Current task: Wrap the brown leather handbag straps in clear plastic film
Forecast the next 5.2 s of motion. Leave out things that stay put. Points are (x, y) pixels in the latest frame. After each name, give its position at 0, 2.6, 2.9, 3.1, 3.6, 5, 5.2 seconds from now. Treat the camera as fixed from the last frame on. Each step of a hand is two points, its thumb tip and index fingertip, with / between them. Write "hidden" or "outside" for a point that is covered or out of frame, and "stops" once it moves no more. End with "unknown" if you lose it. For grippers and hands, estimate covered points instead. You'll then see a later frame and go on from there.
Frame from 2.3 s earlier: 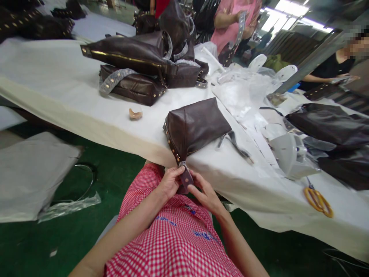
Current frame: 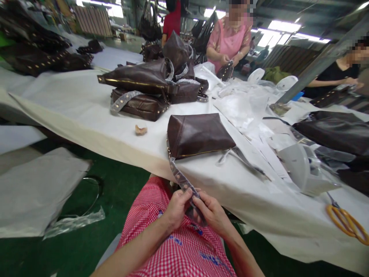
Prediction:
brown leather handbag with studded straps: (198, 136) (199, 126) (195, 124) (195, 124) (202, 125) (198, 128) (197, 127)
left hand: (193, 189)/(199, 195) (150, 137)/(162, 137) unknown
right hand: (193, 197)/(193, 206) (268, 255)/(257, 252) (277, 269)/(265, 264) (281, 275)/(270, 271) outside (221, 192)/(212, 183) (211, 190)/(207, 192)

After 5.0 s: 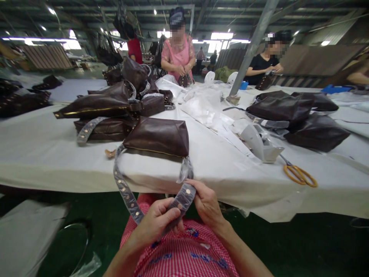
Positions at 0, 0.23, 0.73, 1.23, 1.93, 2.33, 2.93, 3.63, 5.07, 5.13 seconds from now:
brown leather handbag with studded straps: (158, 138) (158, 138) (159, 138) (160, 138) (158, 137) (158, 138) (160, 137) (159, 137) (153, 143) (152, 144)
left hand: (184, 209)/(181, 214) (181, 205)/(176, 203) (178, 197)/(176, 198) (180, 192)/(178, 193) (192, 182)/(193, 178) (188, 188)/(184, 179) (183, 190)/(184, 191) (192, 189)/(187, 189) (201, 209)/(199, 205) (201, 209)/(199, 207)
right hand: (194, 189)/(184, 183) (183, 191)/(181, 193) (179, 190)/(181, 192) (189, 200)/(180, 192) (194, 175)/(191, 178) (191, 181)/(192, 183) (191, 187)/(190, 186) (188, 188)/(181, 183) (193, 205)/(191, 194) (193, 204)/(192, 193)

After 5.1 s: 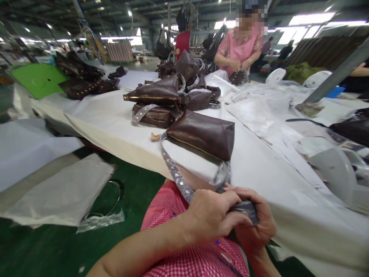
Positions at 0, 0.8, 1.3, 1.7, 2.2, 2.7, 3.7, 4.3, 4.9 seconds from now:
brown leather handbag with studded straps: (203, 135) (206, 132) (204, 132) (202, 133) (200, 133) (198, 133) (189, 132) (193, 132) (199, 133)
left hand: (250, 219)/(244, 216) (230, 197)/(227, 199) (221, 194)/(217, 195) (226, 193)/(225, 194) (219, 183)/(217, 185) (216, 178)/(219, 174) (201, 153)/(203, 155) (201, 155)/(202, 153) (207, 156)/(206, 157)
right hand: (239, 210)/(238, 198) (229, 190)/(225, 180) (227, 182)/(228, 180) (228, 185)/(224, 180) (218, 179)/(220, 172) (220, 171)/(221, 163) (202, 149)/(201, 141) (206, 147)/(208, 143) (209, 151)/(211, 148)

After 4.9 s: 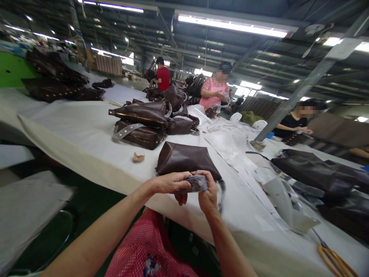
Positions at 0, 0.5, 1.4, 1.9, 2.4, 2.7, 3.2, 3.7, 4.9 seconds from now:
brown leather handbag with studded straps: (187, 162) (190, 163) (199, 166) (200, 166) (193, 171) (192, 171) (192, 171) (189, 171) (198, 169)
left hand: (195, 186)/(193, 186) (192, 192)/(190, 196) (196, 203)/(194, 207) (196, 201)/(192, 202) (187, 203)/(188, 203) (188, 202)/(190, 203) (190, 204)/(191, 206) (193, 202)/(189, 208) (203, 195)/(202, 200)
right hand: (195, 180)/(197, 176) (196, 192)/(189, 186) (239, 189)/(237, 192) (226, 185)/(228, 191) (211, 199)/(210, 201) (205, 201)/(204, 203) (206, 201)/(201, 200) (202, 204)/(199, 201) (216, 196)/(210, 193)

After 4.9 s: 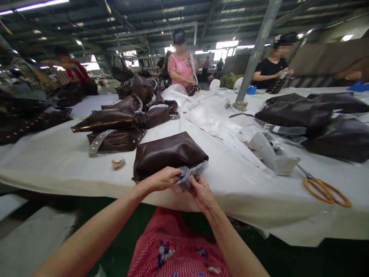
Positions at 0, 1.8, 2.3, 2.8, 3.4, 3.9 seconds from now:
clear plastic film strip: hidden hidden hidden (205, 146) (208, 156) (206, 153)
right hand: (191, 175)/(189, 173) (224, 145)/(228, 144) (213, 137)/(216, 137) (216, 147)/(215, 150) (212, 158)/(212, 158) (213, 155)/(213, 158)

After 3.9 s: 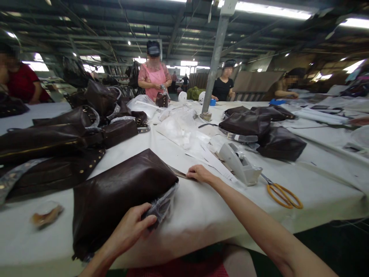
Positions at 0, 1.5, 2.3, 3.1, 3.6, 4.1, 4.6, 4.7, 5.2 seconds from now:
brown leather handbag with studded straps: (122, 196) (121, 196) (123, 195) (121, 197) (122, 197) (122, 197) (122, 185) (124, 183) (133, 184)
clear plastic film strip: (180, 175) (182, 169) (188, 171) (190, 168) (192, 169) (205, 219) (179, 264) (176, 257) (175, 247)
white paper strip: hidden (180, 168) (185, 169) (190, 171) stops
left hand: (157, 217)/(154, 224) (157, 218)/(155, 222) (157, 218)/(154, 222) (157, 219)/(154, 223) (156, 220)/(153, 223) (156, 221)/(155, 223) (138, 216)/(143, 211) (139, 218)/(144, 211) (142, 220)/(146, 210)
right hand: (187, 176)/(188, 180) (189, 172)/(188, 174) (195, 175)/(193, 178) (195, 175)/(195, 172) (196, 180)/(195, 178) (213, 228)/(204, 230) outside outside (180, 255)/(181, 266)

